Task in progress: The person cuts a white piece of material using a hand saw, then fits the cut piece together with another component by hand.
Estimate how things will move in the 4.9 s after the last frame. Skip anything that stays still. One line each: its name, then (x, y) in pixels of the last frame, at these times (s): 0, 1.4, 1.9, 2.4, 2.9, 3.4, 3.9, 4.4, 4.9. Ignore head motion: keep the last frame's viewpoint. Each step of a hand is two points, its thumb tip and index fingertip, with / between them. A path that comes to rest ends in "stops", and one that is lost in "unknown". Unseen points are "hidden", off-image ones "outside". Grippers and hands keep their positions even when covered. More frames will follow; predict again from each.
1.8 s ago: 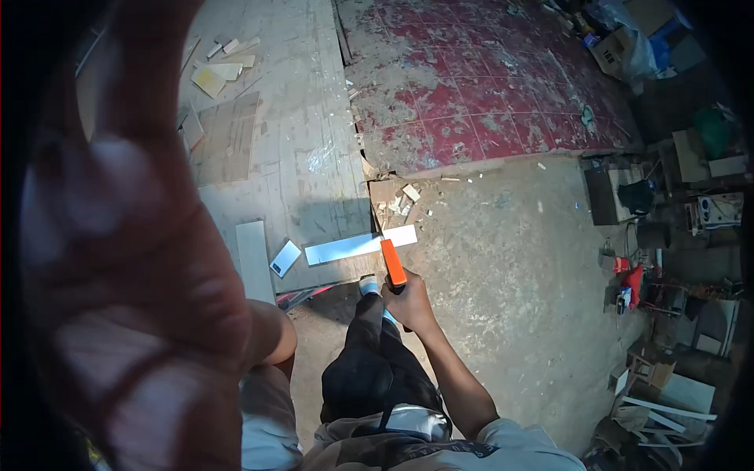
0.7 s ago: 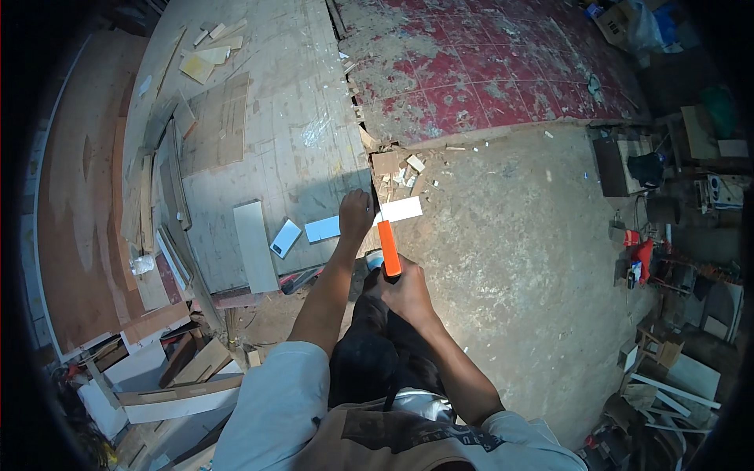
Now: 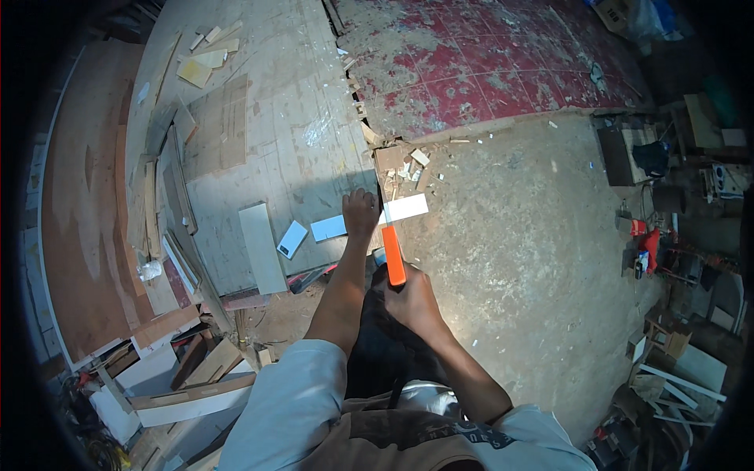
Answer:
orange-handled hand saw: (394, 252) (393, 236) (408, 249) (401, 249) (409, 256) (395, 223) (399, 253) (405, 231) (401, 236)
left hand: (375, 197)/(371, 200) (372, 196)/(368, 203) (374, 196)/(370, 202) (384, 206)/(377, 201) (386, 226)/(381, 205) stops
right hand: (388, 272)/(392, 267) (390, 258)/(391, 257) (399, 272)/(403, 272) (395, 277)/(396, 271) (402, 283)/(404, 276) (393, 256)/(394, 253) (392, 271)/(392, 264) (400, 261)/(403, 258) (400, 261)/(401, 260)

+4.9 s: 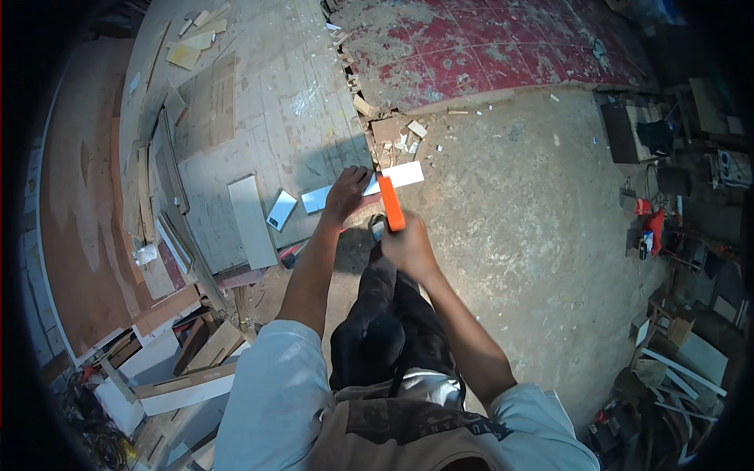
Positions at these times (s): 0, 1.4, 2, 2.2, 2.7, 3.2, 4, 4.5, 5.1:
orange-handled hand saw: (391, 203) (389, 197) (410, 239) (401, 233) (403, 168) (396, 187) (385, 178) (386, 186) (376, 193)
right hand: (390, 229)/(392, 228) (383, 226)/(385, 220) (400, 267)/(408, 265) (390, 265)/(397, 258) (390, 184)/(395, 176) (389, 226)/(389, 207) (380, 210)/(377, 192) (384, 220)/(380, 201) (374, 223)/(368, 202)

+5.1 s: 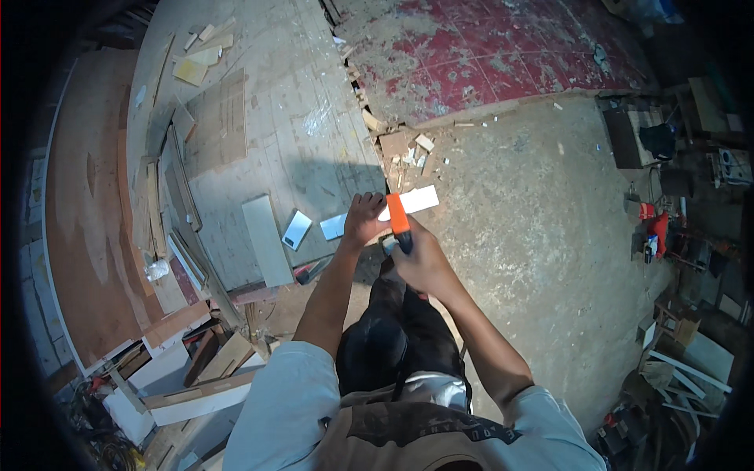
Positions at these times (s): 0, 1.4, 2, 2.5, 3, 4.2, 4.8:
orange-handled hand saw: (398, 213) (423, 236) (431, 270) (415, 276) (411, 225) (412, 209) (405, 219)
right hand: (397, 242)/(391, 221) (420, 266)/(417, 239) (427, 308)/(425, 283) (406, 311)/(414, 282) (407, 258)/(409, 236) (407, 239)/(405, 213) (404, 254)/(399, 233)

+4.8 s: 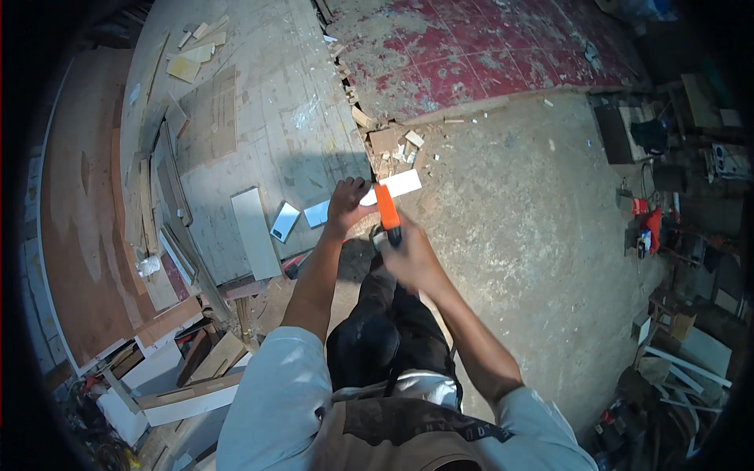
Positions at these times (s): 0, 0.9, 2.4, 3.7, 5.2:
orange-handled hand saw: (386, 207) (403, 231) (391, 226) (403, 256) (391, 212)
right hand: (386, 243)/(382, 222) (395, 259)/(393, 234) (387, 255)/(386, 237) (399, 280)/(397, 253) (387, 248)/(383, 226)

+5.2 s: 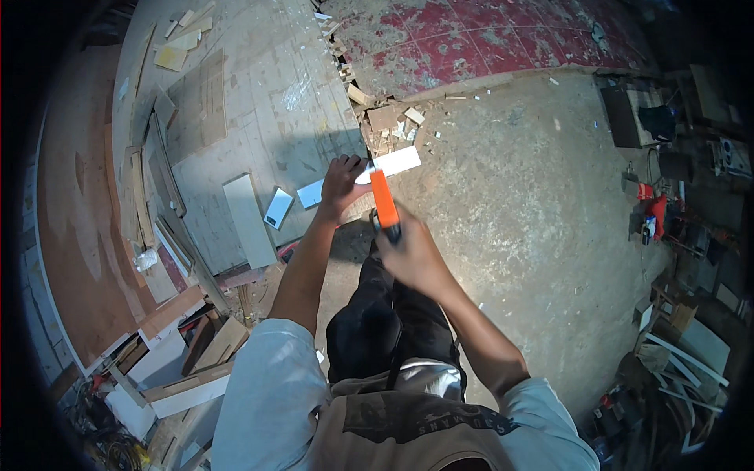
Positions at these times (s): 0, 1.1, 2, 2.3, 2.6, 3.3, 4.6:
orange-handled hand saw: (384, 198) (383, 168) (399, 223) (397, 217) (382, 184) (384, 163) (406, 205)
white board strip: (359, 178) (365, 177) (361, 178) (363, 179) (362, 180) (365, 177) (370, 193)
left hand: (372, 187)/(365, 166) (379, 185)/(373, 165) (377, 184)/(365, 164) (379, 186)/(368, 165) (378, 188)/(368, 166) (381, 187)/(371, 163) (384, 207)/(379, 182)
right hand: (381, 237)/(376, 213) (376, 203)/(378, 177) (393, 257)/(387, 228) (394, 249)/(388, 220) (381, 216)/(378, 198) (384, 203)/(378, 184) (396, 232)/(392, 209)

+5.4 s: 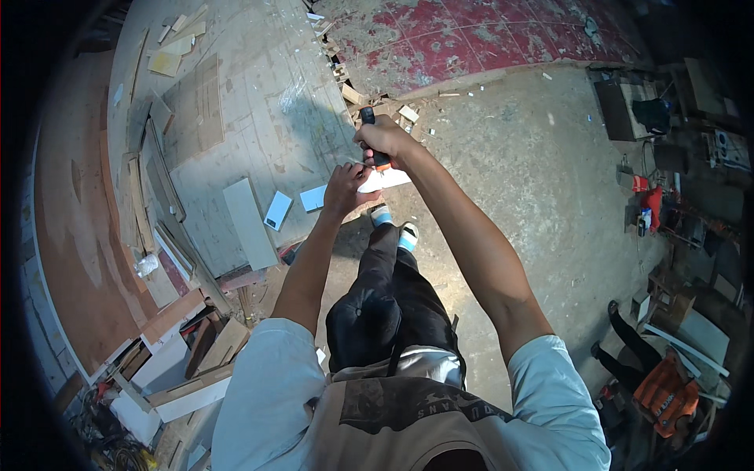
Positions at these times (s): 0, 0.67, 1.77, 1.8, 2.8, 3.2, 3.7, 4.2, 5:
orange-handled hand saw: (381, 162) (385, 152) (380, 121) (381, 118) (374, 141) (384, 184) (364, 139) (372, 140) (367, 146)
white board strip: (360, 186) (362, 184) (350, 160) (352, 160) (358, 166) (355, 169) (353, 167) (356, 170) (361, 179)
left hand: (377, 194)/(370, 172) (373, 198)/(361, 169) (358, 156)/(355, 146) (360, 155)/(357, 144) (362, 138)/(358, 147) (348, 138)/(349, 150) (349, 138)/(349, 148) (351, 143)/(351, 154) (364, 156)/(358, 158)
right hand: (354, 136)/(361, 139) (373, 175)/(379, 171) (368, 144)/(373, 139) (367, 134)/(371, 132) (367, 167)/(367, 152) (374, 213)/(375, 198) (363, 169)/(362, 153) (364, 166)/(364, 154) (363, 172)/(361, 162)

